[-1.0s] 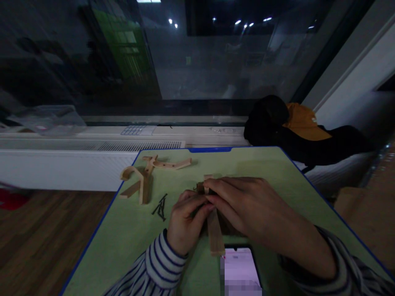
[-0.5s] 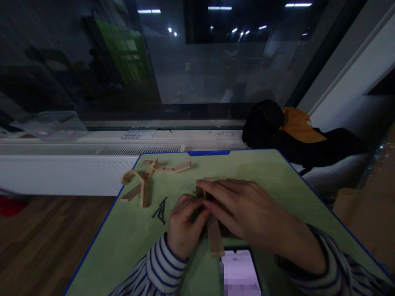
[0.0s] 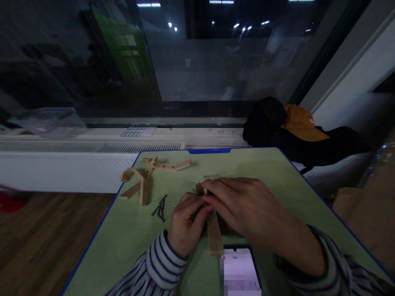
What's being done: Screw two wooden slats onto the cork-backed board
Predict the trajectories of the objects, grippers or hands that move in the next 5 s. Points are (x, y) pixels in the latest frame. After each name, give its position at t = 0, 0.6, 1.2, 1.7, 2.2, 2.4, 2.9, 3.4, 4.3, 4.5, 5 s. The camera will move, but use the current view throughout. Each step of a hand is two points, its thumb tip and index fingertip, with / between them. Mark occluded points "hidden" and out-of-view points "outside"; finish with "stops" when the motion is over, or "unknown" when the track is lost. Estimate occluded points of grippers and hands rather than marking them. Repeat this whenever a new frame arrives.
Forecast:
left hand: (209, 205)/(214, 205) (207, 206)/(211, 205) (207, 206)/(208, 207) (211, 208)/(217, 205) (210, 208)/(214, 205) (209, 207)/(217, 202) (208, 207)/(210, 205) (210, 209)/(216, 204) (211, 210)/(213, 216) (211, 209)/(212, 204) (210, 208)/(213, 214)
right hand: (210, 199)/(203, 191) (209, 203)/(196, 190) (209, 204)/(195, 188) (216, 204)/(208, 198) (215, 210)/(199, 204) (214, 204)/(203, 199) (210, 204)/(197, 189) (213, 203)/(204, 198) (209, 204)/(200, 200) (209, 206)/(200, 201) (209, 205)/(201, 205)

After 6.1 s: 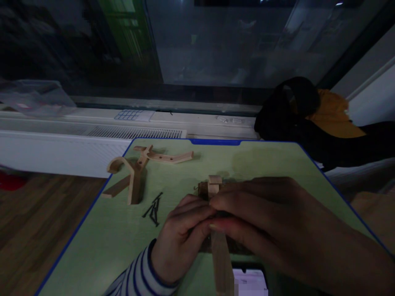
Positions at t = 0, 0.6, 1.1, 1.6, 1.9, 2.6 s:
left hand: (218, 222)/(226, 222) (216, 220)/(219, 220) (217, 219)/(215, 221) (217, 220)/(223, 225) (220, 226)/(220, 219) (224, 228)/(224, 215)
right hand: (222, 230)/(210, 217) (230, 222)/(202, 211) (221, 224)/(200, 208) (225, 225)/(203, 216) (221, 233)/(197, 218) (217, 233)/(206, 219)

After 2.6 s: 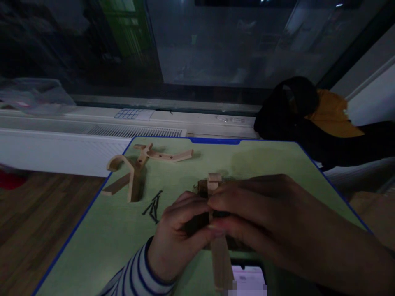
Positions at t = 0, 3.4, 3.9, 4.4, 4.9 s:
left hand: (224, 225)/(224, 212) (224, 269)/(227, 260) (226, 217)/(221, 209) (220, 215)/(223, 217) (220, 213)/(218, 211)

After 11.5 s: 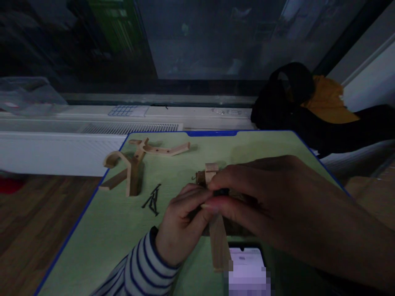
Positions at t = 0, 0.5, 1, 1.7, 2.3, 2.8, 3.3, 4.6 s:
short black screwdriver: (221, 192) (219, 198) (219, 193) (217, 196) (216, 201) (219, 199) (219, 199) (212, 197)
left hand: (218, 205)/(220, 208) (216, 204)/(212, 215) (216, 205)/(220, 209) (216, 206)/(211, 196) (217, 208)/(210, 204) (216, 210)/(212, 206) (214, 214)/(216, 205) (217, 206)/(211, 207)
right hand: (212, 207)/(210, 196) (216, 203)/(208, 217) (215, 209)/(211, 194) (215, 210)/(213, 200) (221, 215)/(201, 205) (225, 216)/(208, 210) (222, 215)/(209, 211) (207, 211)/(196, 205)

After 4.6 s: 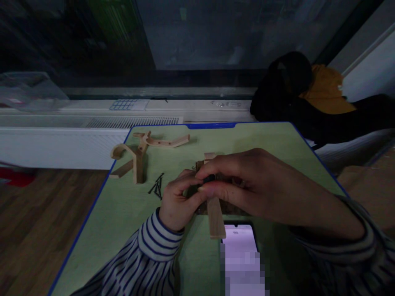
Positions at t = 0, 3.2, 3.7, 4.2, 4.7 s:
left hand: (214, 189)/(209, 190) (215, 214)/(210, 199) (214, 216)/(207, 202) (220, 194)/(218, 190) (218, 191)/(212, 185)

